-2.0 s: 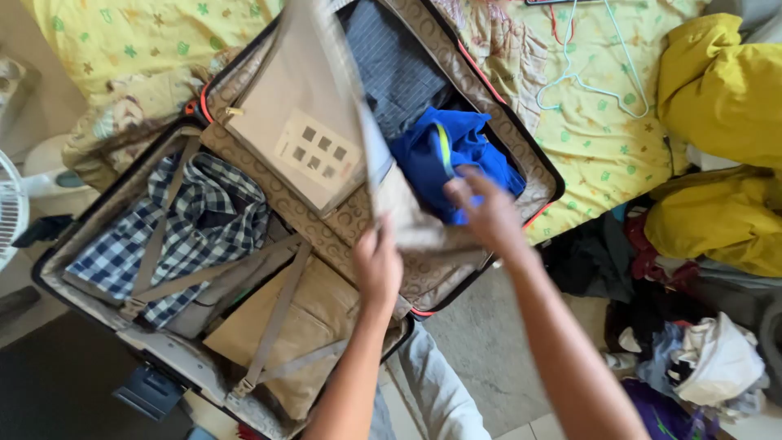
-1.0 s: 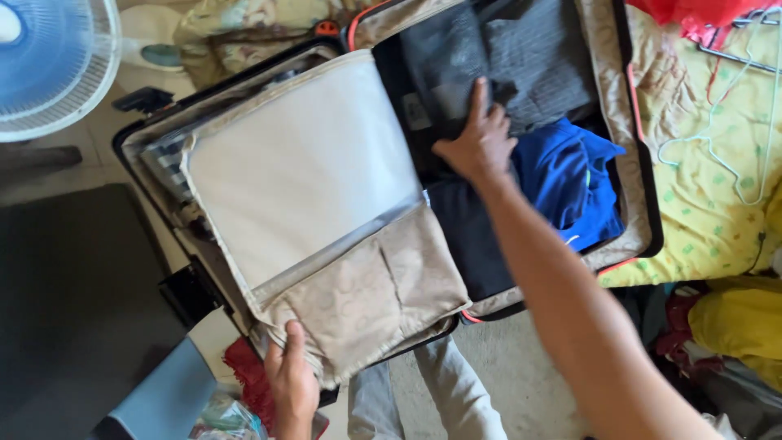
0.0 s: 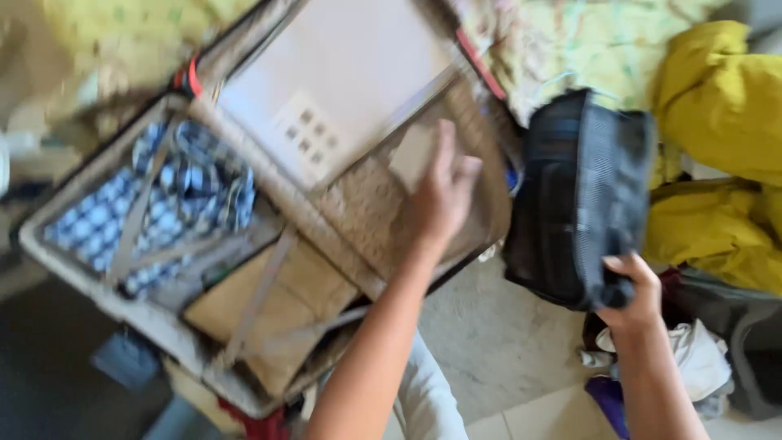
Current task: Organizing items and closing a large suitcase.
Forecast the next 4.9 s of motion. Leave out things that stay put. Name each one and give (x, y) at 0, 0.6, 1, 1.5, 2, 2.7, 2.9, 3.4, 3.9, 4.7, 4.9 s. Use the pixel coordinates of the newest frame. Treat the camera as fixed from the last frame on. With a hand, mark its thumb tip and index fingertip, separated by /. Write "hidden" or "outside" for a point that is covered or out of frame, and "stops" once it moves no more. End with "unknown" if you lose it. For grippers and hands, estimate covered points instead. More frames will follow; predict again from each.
black toiletry bag: (580, 198) (463, 296) (401, 310) (344, 336) (341, 261) (385, 274) (399, 270) (416, 267) (396, 278) (263, 324) (260, 309)
beige suitcase divider flap: (367, 128) (416, 143) stops
grey suitcase strap with buckle: (235, 348) (235, 348) (235, 348) (235, 348) (235, 348) (301, 324) (292, 325) (308, 317) (339, 290) (396, 240) (396, 240)
left hand: (473, 163)/(446, 128) (399, 344)/(406, 300) (347, 386)/(314, 356) (316, 382)/(298, 362) (288, 354)/(304, 346) (279, 328)/(298, 327) (276, 331)/(291, 327) (272, 330)/(291, 323) (345, 304)/(350, 296) (256, 358)/(251, 343) (260, 350)/(257, 347)
right hand: (613, 259)/(591, 235) (543, 316)/(525, 301) (462, 316)/(449, 295) (370, 353)/(361, 316) (359, 271)/(335, 259) (422, 292)/(386, 275) (434, 289)/(402, 266) (456, 280)/(422, 275) (414, 311)/(386, 288) (268, 358)/(268, 313) (260, 355)/(268, 307)

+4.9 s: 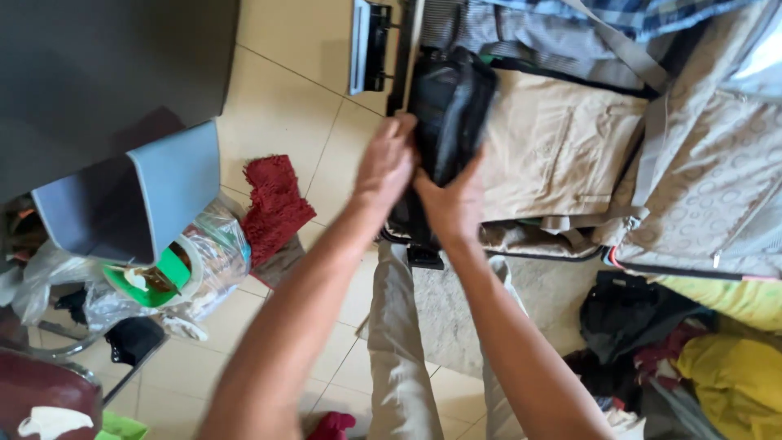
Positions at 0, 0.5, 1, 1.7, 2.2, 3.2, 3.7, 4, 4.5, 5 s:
black toiletry bag: (446, 128) (435, 133) (419, 134) (413, 123) (429, 116) (446, 109) (441, 121) stops
grey suitcase strap with buckle: (629, 216) (629, 216) (629, 216) (629, 216) (629, 216) (629, 216) (638, 205) (641, 198) (590, 193) (577, 157)
left hand: (398, 164)/(392, 157) (428, 160)/(423, 131) (401, 163)/(389, 122) (415, 172)/(407, 136) (420, 154)/(400, 133) (410, 166)/(427, 143) (414, 156)/(426, 130) (413, 155)/(424, 132) (412, 163)/(419, 144) (408, 158)/(415, 140)
right hand: (419, 172)/(485, 140) (414, 181)/(466, 138) (441, 163)/(442, 159) (420, 154)/(413, 132) (456, 180)/(461, 169) (418, 190)/(432, 145) (629, 203)/(674, 182) (634, 192)/(652, 179) (594, 169)/(590, 158) (559, 158)/(557, 167)

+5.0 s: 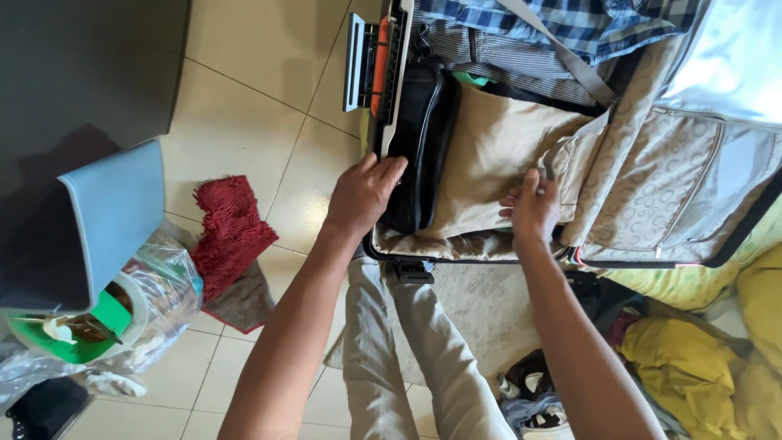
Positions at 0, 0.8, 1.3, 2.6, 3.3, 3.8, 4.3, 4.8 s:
grey suitcase strap with buckle: (546, 171) (463, 198) (444, 179) (439, 177) (453, 173) (482, 186) (452, 197) (428, 176)
left hand: (395, 177)/(402, 159) (395, 191)/(402, 171) (394, 184)/(401, 163) (400, 183)/(401, 162) (398, 180)/(400, 165) (472, 195)/(471, 195) (440, 207)/(437, 212) (384, 172)/(379, 165)
right hand: (531, 172)/(528, 181) (450, 197)/(459, 197) (419, 178)/(431, 185) (420, 177)/(421, 183) (441, 179)/(435, 180) (513, 183)/(512, 167) (452, 206)/(451, 197) (413, 179)/(418, 175)

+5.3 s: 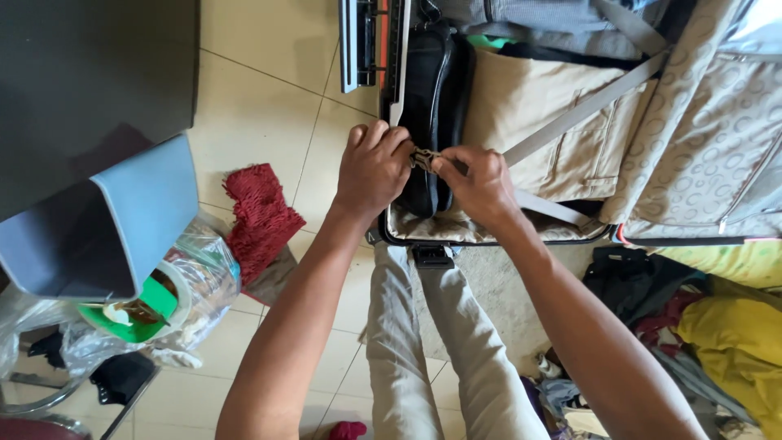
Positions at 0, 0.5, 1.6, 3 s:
beige suitcase divider flap: (721, 110) (721, 110) (721, 110) outside
left hand: (412, 159)/(409, 148) (412, 158)/(408, 148) (534, 253)/(552, 212) (737, 188)/(724, 198)
right hand: (437, 162)/(442, 157) (421, 155)/(424, 152) (646, 244)/(664, 229) outside

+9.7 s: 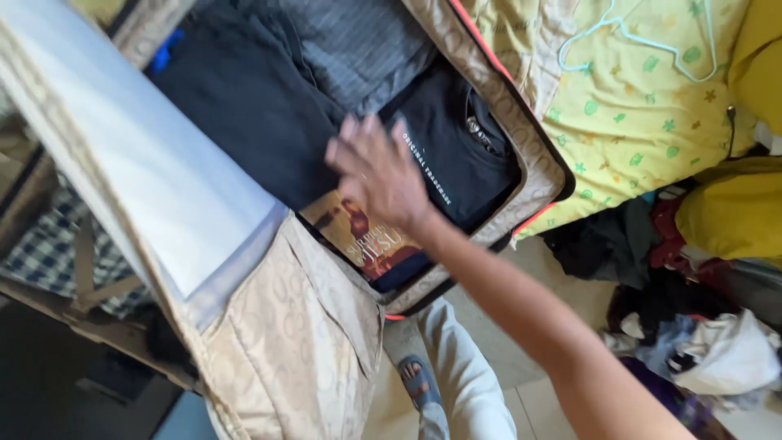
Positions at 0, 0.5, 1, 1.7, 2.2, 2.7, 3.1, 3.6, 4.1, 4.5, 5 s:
beige suitcase divider flap: hidden (162, 264) (340, 139) (288, 142) stops
right hand: (340, 184)/(330, 144) (384, 156)/(380, 122) (504, 219)/(493, 203) (328, 268)/(328, 262) (89, 132)/(77, 107) (87, 105)/(110, 98) (110, 70)/(121, 57) outside (456, 119)/(462, 145) (478, 191)/(482, 202) (455, 240)/(459, 237)

